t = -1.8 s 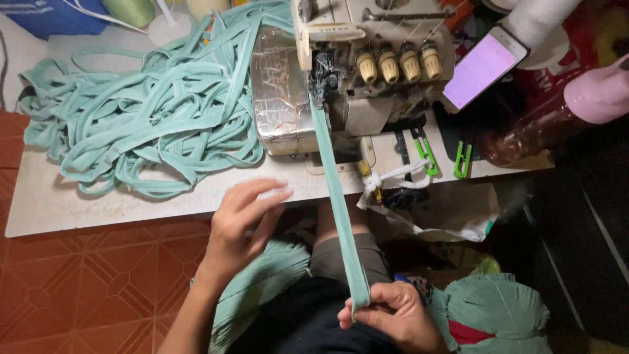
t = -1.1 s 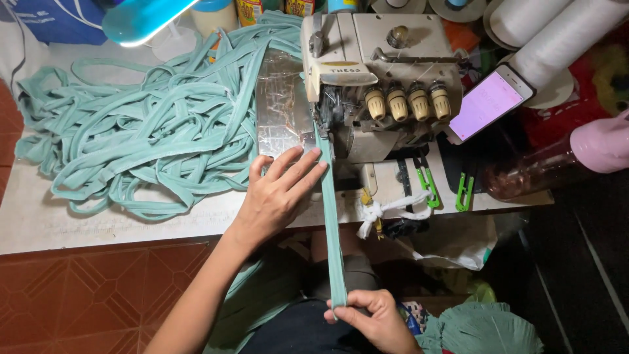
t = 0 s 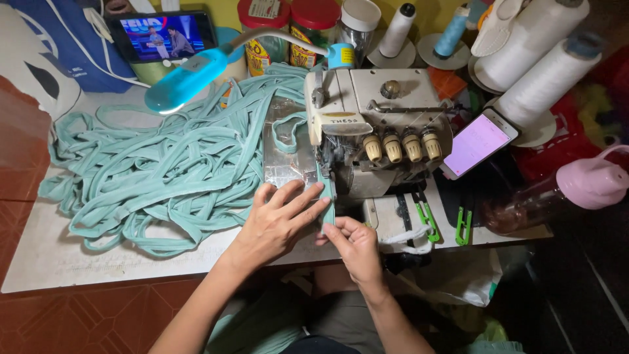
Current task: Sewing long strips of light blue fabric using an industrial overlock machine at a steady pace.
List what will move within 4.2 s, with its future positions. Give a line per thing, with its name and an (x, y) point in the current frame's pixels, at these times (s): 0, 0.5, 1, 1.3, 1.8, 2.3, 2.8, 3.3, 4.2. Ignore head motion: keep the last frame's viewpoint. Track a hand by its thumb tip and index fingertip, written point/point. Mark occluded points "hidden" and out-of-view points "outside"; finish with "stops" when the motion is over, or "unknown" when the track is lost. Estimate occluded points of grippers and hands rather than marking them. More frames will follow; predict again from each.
light blue fabric strip: (324, 192) (325, 185) (289, 124) (293, 120) (191, 151) (208, 176) stops
left hand: (312, 218)/(327, 199) (298, 207)/(319, 193) (322, 204)/(335, 176) (287, 135)/(283, 124) (76, 159)/(75, 156) (109, 292)/(116, 290) (228, 325)/(220, 308) (236, 335)/(224, 329) (236, 343)/(233, 335)
right hand: (324, 225)/(320, 226) (328, 193)/(324, 214) (340, 197)/(335, 217) (340, 222)/(336, 246) (329, 235)/(327, 257) (301, 309)/(303, 321) (284, 316)/(281, 320) (265, 331)/(263, 325) (261, 330)/(256, 325)

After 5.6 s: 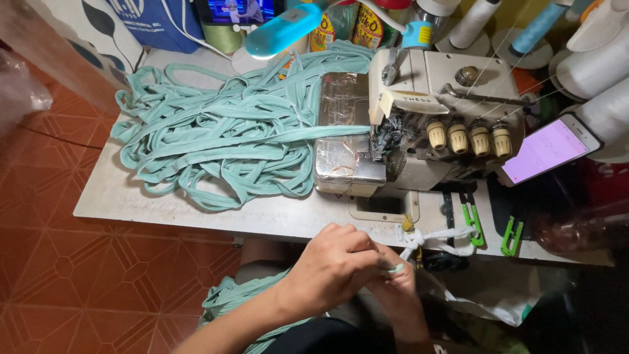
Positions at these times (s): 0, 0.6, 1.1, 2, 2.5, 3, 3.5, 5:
light blue fabric strip: (391, 267) (379, 224) (389, 211) (388, 214) (372, 221) (373, 225) (377, 219) (372, 211)
left hand: (381, 265)/(372, 264) (367, 153)/(362, 141) (340, 178)/(352, 165) (350, 160)/(352, 158) (346, 175)/(353, 163) (349, 192)/(383, 164) (368, 190)/(378, 164) (356, 249)/(360, 217)
right hand: (355, 274)/(356, 260) (396, 280)/(404, 245) (403, 271)/(422, 253) (426, 264)/(429, 268) (389, 283)/(390, 266) (361, 287)/(354, 290) (367, 281)/(363, 289) (365, 259)/(360, 247)

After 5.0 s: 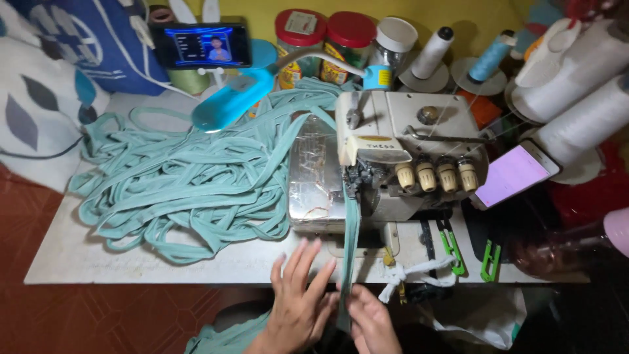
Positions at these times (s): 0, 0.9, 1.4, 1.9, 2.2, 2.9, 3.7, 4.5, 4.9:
light blue fabric strip: (349, 246) (349, 282) (348, 283) (344, 280) (349, 282) (352, 279) (352, 248) (350, 231) (350, 262)
left hand: (332, 296)/(333, 263) outside outside outside outside (328, 231)/(349, 219) (329, 236)/(349, 221) (321, 256)/(338, 233) (323, 329)/(332, 314)
right hand: (346, 298)/(340, 284) outside outside outside outside outside (347, 289)/(336, 293) (344, 268)/(337, 275) (342, 331)/(339, 320)

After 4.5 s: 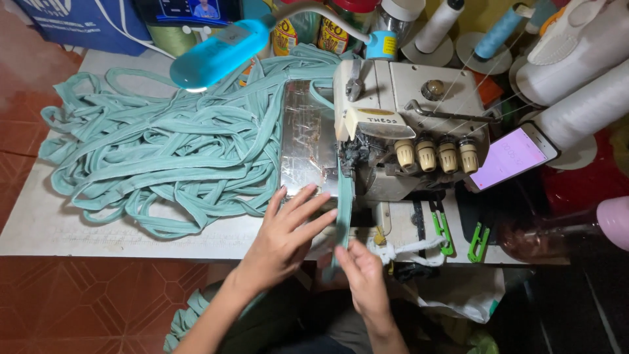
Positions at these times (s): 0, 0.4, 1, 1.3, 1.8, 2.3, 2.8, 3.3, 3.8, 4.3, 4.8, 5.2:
light blue fabric strip: (344, 211) (341, 244) (341, 251) (342, 252) (342, 248) (351, 270) (350, 254) (352, 228) (349, 209) (346, 194) (353, 180) (334, 97)
left hand: (313, 235)/(333, 212) (313, 308)/(322, 294) (318, 332)/(324, 303) (322, 339)/(329, 319) (327, 343)/(329, 318) (312, 314)/(321, 293) (319, 202)/(346, 193) (326, 203)/(349, 192) (325, 205)/(350, 195) (331, 208)/(343, 200) (333, 210)/(350, 191) (339, 190)/(351, 178)
right hand: (337, 248)/(329, 255) (330, 309)/(328, 298) (330, 335)/(333, 331) (325, 346)/(328, 347) (330, 346)/(340, 339) outside (341, 353)/outside (342, 304)/(336, 302) (343, 252)/(339, 250) (343, 212)/(337, 221) (362, 200)/(354, 225) (454, 239)/(439, 249)

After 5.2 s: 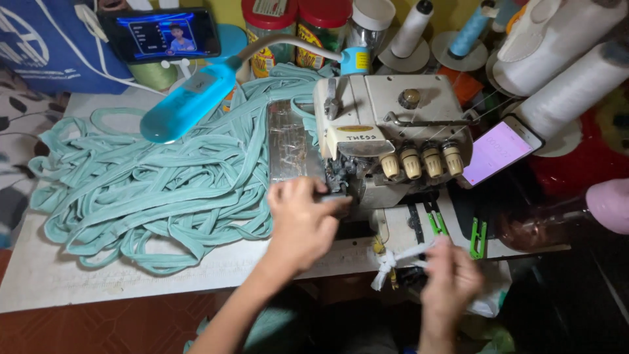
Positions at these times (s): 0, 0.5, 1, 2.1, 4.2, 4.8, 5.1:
light blue fabric strip: (308, 118) (305, 132) (228, 151) (216, 196) (217, 207) stops
left hand: (325, 208)/(335, 194) (311, 149)/(303, 107) (177, 153)/(179, 130) (301, 195)/(293, 166) (244, 340)/(234, 327) outside/(232, 350) outside
right hand: (446, 242)/(433, 253) (466, 239)/(482, 238) (446, 244)/(449, 241) (451, 246)/(461, 246) (363, 246)/(380, 233) outside outside

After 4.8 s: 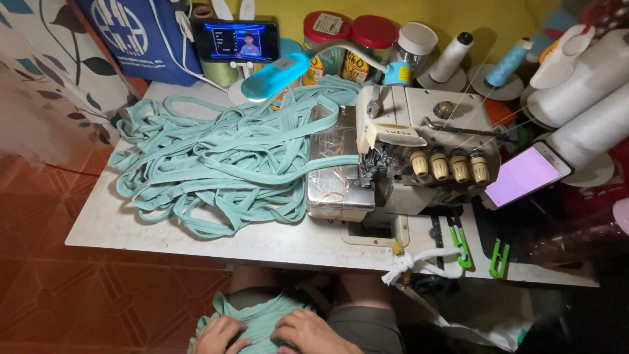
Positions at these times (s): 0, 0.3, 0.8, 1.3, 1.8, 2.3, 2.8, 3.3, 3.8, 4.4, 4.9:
light blue fabric strip: hidden hidden (259, 339) (250, 317) (374, 307) (368, 243) (383, 232) (380, 237) (374, 239) (358, 248) (364, 249)
left hand: (249, 337)/(246, 328) (242, 337)/(244, 334) (250, 346)/(253, 338) (197, 323)/(188, 321) (356, 300)/(371, 297) (348, 182)/(341, 173) (331, 207)/(335, 193) (326, 188)/(332, 187) (330, 183)/(330, 188) (348, 220)/(369, 193) (353, 224)/(366, 189)
right hand: (275, 347)/(269, 335) (276, 344)/(272, 332) (269, 348)/(269, 345) (323, 322)/(324, 325) (352, 315)/(346, 280) (389, 285)/(388, 253) (405, 284)/(424, 270) (425, 281)/(426, 283) (409, 290)/(413, 284) (344, 310)/(346, 311) (356, 307)/(354, 316)

